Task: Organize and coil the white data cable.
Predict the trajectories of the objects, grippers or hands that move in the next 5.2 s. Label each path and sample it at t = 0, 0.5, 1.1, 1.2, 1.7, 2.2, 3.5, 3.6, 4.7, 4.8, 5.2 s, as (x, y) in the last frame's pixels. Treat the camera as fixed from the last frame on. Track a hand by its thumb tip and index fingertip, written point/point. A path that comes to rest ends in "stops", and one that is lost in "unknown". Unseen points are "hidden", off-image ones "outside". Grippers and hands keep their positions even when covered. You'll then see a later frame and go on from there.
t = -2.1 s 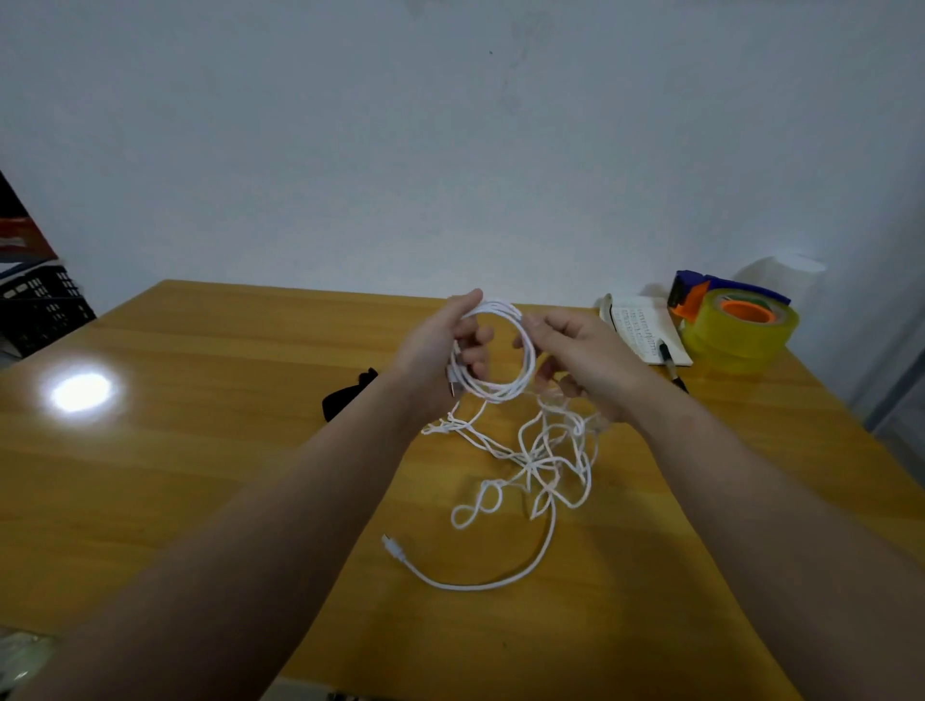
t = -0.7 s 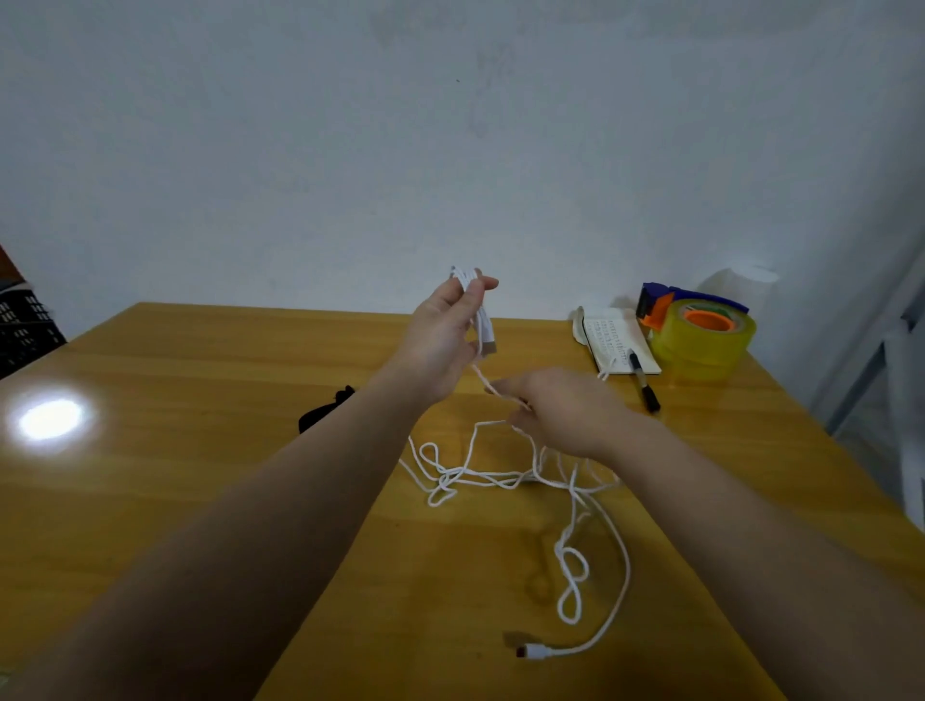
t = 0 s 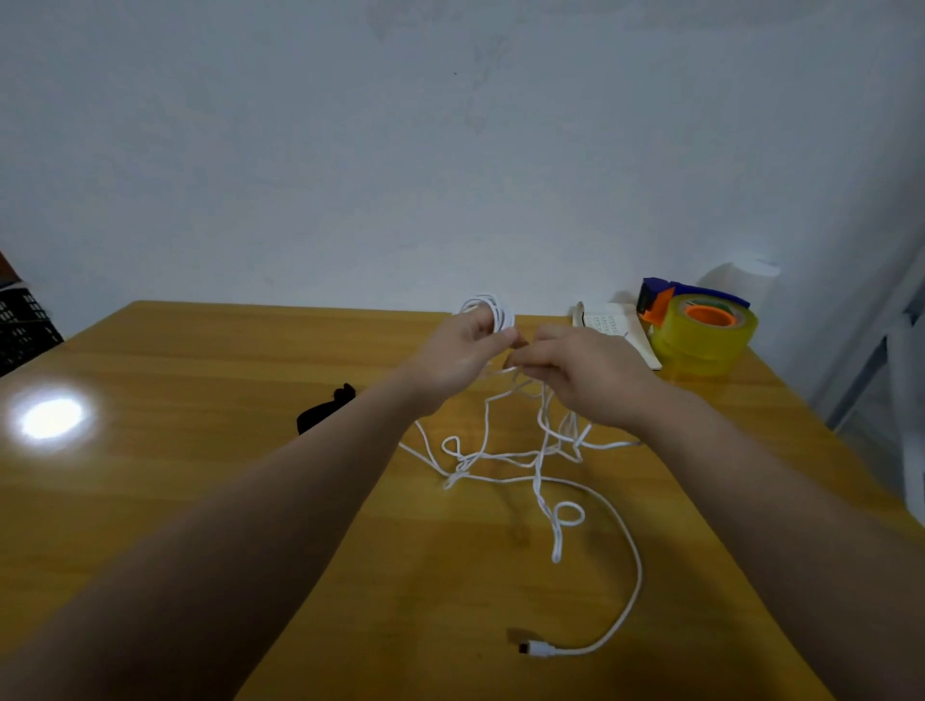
white data cable: (541, 451) (531, 442) (550, 450) (551, 449) (535, 458) (525, 464) (528, 459) (528, 461) (532, 473) stops
left hand: (516, 327)/(518, 343) (530, 348)/(511, 348) (377, 272)/(386, 298) (425, 291)/(428, 316) (477, 302)/(475, 349) (491, 294)/(473, 338) (463, 312)/(425, 348) (444, 305)/(414, 340) (405, 286)/(425, 293) (418, 295)/(444, 303) (443, 288)/(456, 299)
right hand: (520, 359)/(494, 355) (535, 357)/(524, 369) (607, 388)/(603, 401) (595, 371)/(583, 362) (525, 310)/(509, 317) (504, 330)/(512, 356) (521, 345)/(544, 359) (516, 352)/(524, 355) (580, 385)/(574, 408) (579, 397)/(562, 409) (508, 356)/(529, 416)

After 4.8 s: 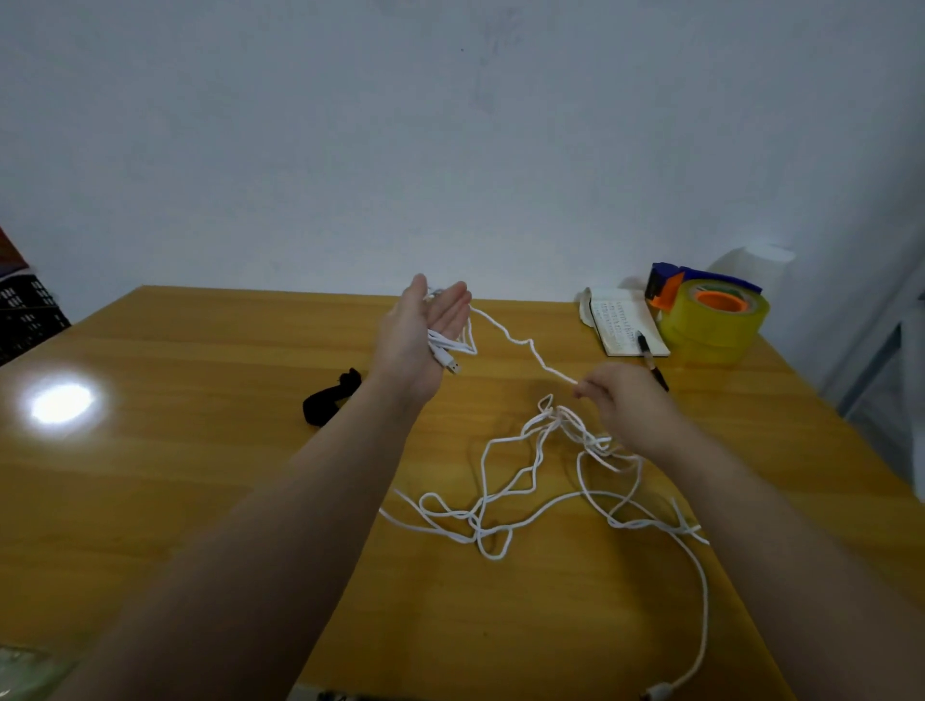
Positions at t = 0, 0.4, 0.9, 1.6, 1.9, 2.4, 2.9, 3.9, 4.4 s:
white data cable: (539, 455) (539, 453) (554, 482) (570, 479) (572, 482) (560, 472) (574, 470) (558, 482) (537, 468)
left hand: (425, 278)/(451, 286) (450, 269)/(463, 282) (477, 242)/(497, 260) (548, 301)/(552, 332) (516, 294)/(531, 310) (525, 293)/(520, 320) (555, 374)/(508, 380) (526, 374)/(518, 391) (483, 319)/(463, 360)
right hand: (587, 382)/(570, 394) (516, 339)/(537, 399) (528, 408)/(501, 395) (520, 379)/(492, 371) (507, 395)/(493, 373) (529, 354)/(523, 355) (553, 376)/(542, 331) (517, 360)/(495, 384) (525, 348)/(533, 354)

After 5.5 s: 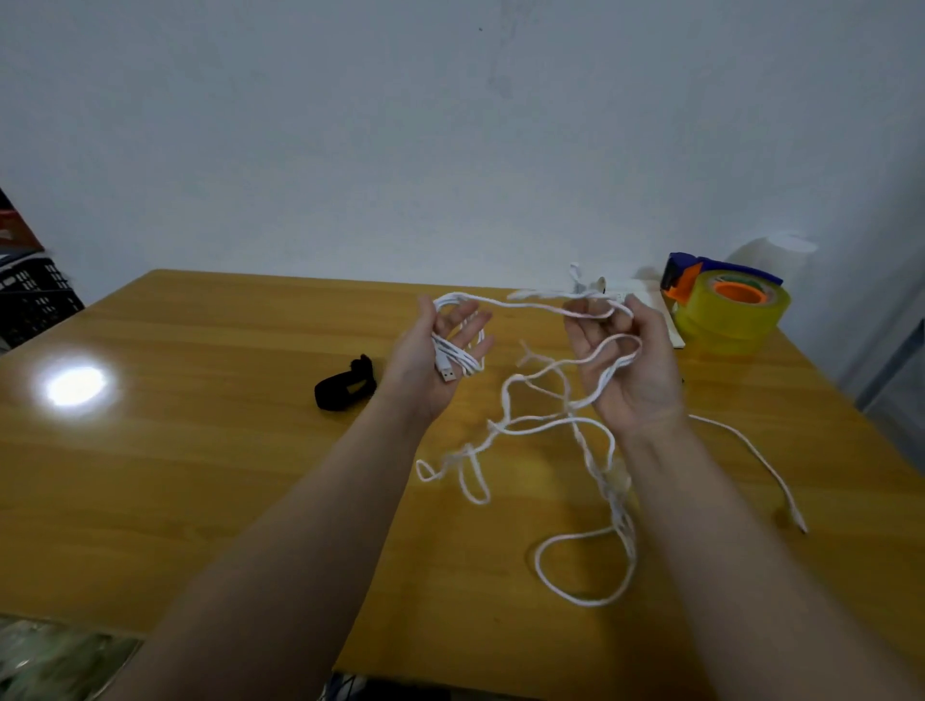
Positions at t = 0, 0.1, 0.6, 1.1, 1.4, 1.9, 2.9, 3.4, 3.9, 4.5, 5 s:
white data cable: (556, 416) (560, 417) (566, 439) (562, 446) (539, 440) (539, 465) (524, 461) (565, 476) (604, 482) (575, 481) (596, 452)
left hand: (430, 297)/(468, 308) (437, 302)/(475, 311) (387, 286)/(417, 294) (475, 300)/(491, 336) (480, 294)/(498, 337) (470, 241)/(489, 268) (462, 245)/(492, 256) (417, 239)/(443, 257) (413, 266)/(432, 294) (492, 298)/(497, 327) (538, 334)/(542, 367)
right hand: (616, 294)/(624, 326) (626, 286)/(629, 332) (605, 335)/(594, 354) (627, 303)/(633, 277) (542, 329)/(529, 349) (510, 414)/(538, 423) (531, 395)/(516, 403) (549, 416)/(593, 442) (634, 293)/(633, 358) (499, 406)/(536, 408) (540, 346)/(557, 366)

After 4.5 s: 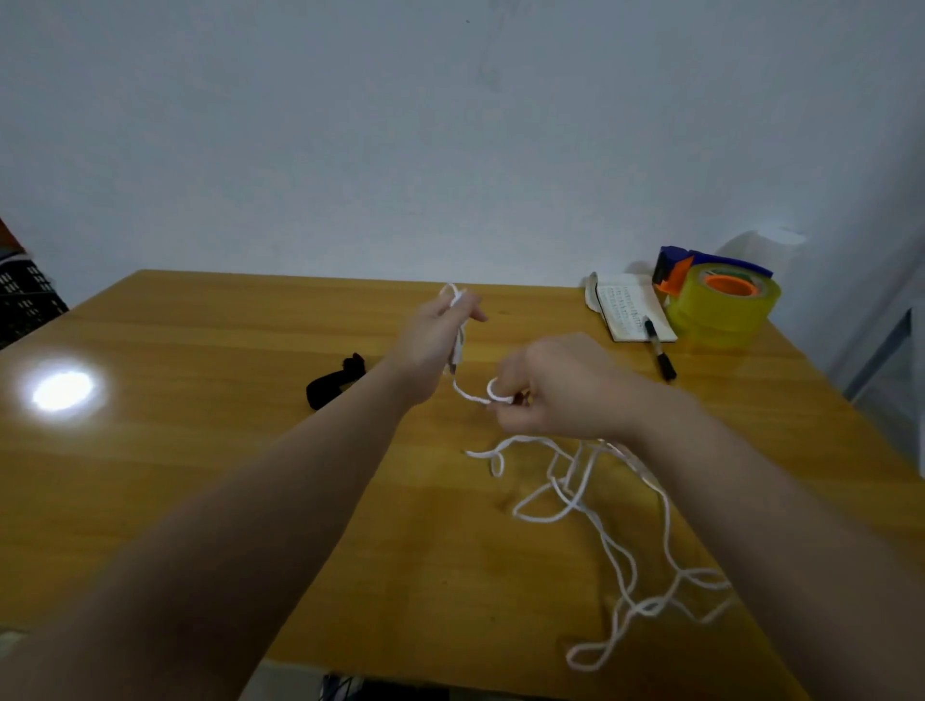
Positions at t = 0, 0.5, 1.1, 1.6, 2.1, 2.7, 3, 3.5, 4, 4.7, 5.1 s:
white data cable: (571, 477) (591, 447) (597, 436) (595, 453) (560, 453) (591, 435) (589, 440) (584, 440) (578, 437) (557, 419) (567, 414)
left hand: (484, 294)/(491, 323) (531, 330)/(536, 363) (489, 346)/(464, 385) (465, 312)/(442, 347) (513, 334)/(478, 339) (519, 315)/(483, 353) (493, 315)/(465, 348) (512, 312)/(506, 351) (521, 293)/(516, 335) (524, 292)/(500, 318) (526, 280)/(530, 324)
right hand: (493, 403)/(530, 404) (534, 342)/(551, 362) (630, 254)/(618, 290) (587, 358)/(610, 377) (522, 357)/(521, 360) (564, 308)/(590, 351) (539, 339)/(530, 322) (553, 320)/(544, 350) (548, 300)/(551, 312) (579, 294)/(564, 319) (558, 284)/(554, 312)

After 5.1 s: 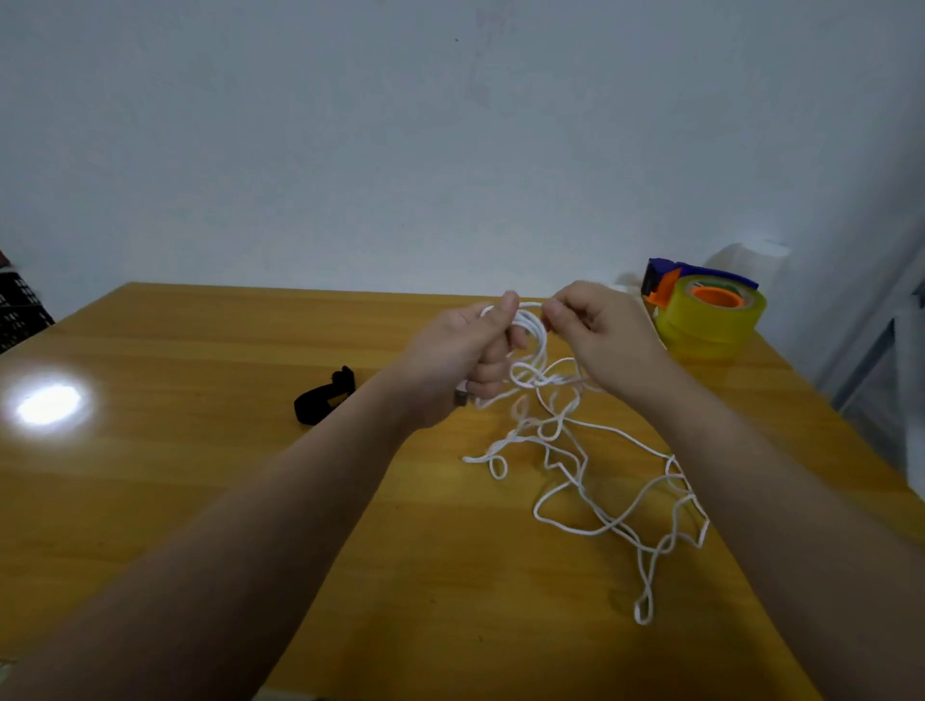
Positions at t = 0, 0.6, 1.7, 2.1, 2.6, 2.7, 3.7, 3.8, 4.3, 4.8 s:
white data cable: (555, 428) (558, 454) (543, 451) (533, 467) (556, 450) (562, 443) (572, 456) (574, 465) (526, 440) (552, 422)
left hand: (513, 294)/(517, 338) (457, 267)/(486, 296) (449, 231)/(494, 238) (500, 250)/(518, 296) (499, 272)/(499, 287) (490, 270)/(491, 287) (519, 316)/(525, 330) (502, 305)/(505, 306) (447, 265)/(462, 275) (487, 230)/(509, 251)
right hand: (545, 297)/(541, 325) (560, 344)/(532, 348) (514, 368)/(525, 392) (491, 378)/(486, 402) (506, 376)/(514, 359) (517, 356)/(525, 356) (509, 366)/(510, 387) (508, 394)/(513, 378) (524, 366)/(518, 381) (545, 330)/(534, 338)

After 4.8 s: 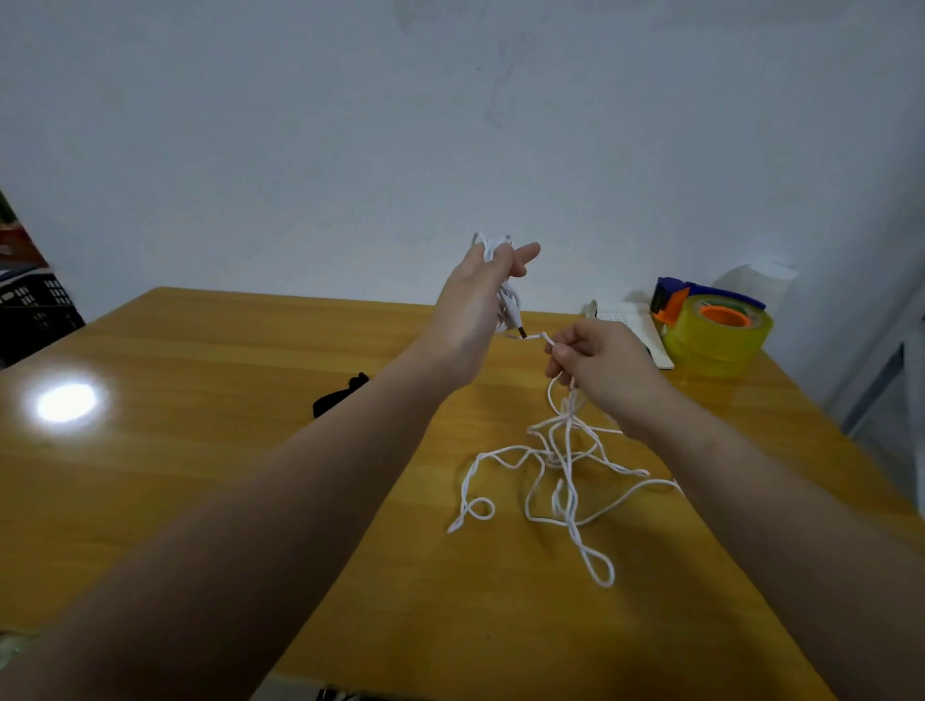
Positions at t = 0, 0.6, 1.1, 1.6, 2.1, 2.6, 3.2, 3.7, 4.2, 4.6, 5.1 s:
white data cable: (561, 431) (579, 462) (575, 464) (548, 438) (577, 443) (568, 442) (532, 467) (538, 483) (541, 474) (518, 457) (544, 448)
left hand: (504, 248)/(523, 268) (538, 317)/(528, 336) (496, 358)/(463, 360) (507, 345)/(480, 383) (470, 315)/(443, 350) (473, 297)/(444, 333) (517, 324)/(501, 368) (502, 318)/(501, 356) (558, 393)/(542, 425) (500, 325)/(495, 380) (528, 310)/(510, 363)
right hand: (556, 343)/(545, 351) (529, 359)/(536, 391) (573, 394)/(552, 373) (579, 356)/(564, 355) (620, 339)/(595, 341) (586, 350)/(581, 340) (516, 346)/(498, 355) (515, 382)/(533, 359) (527, 407)/(529, 429) (509, 369)/(509, 408) (544, 336)/(522, 380)

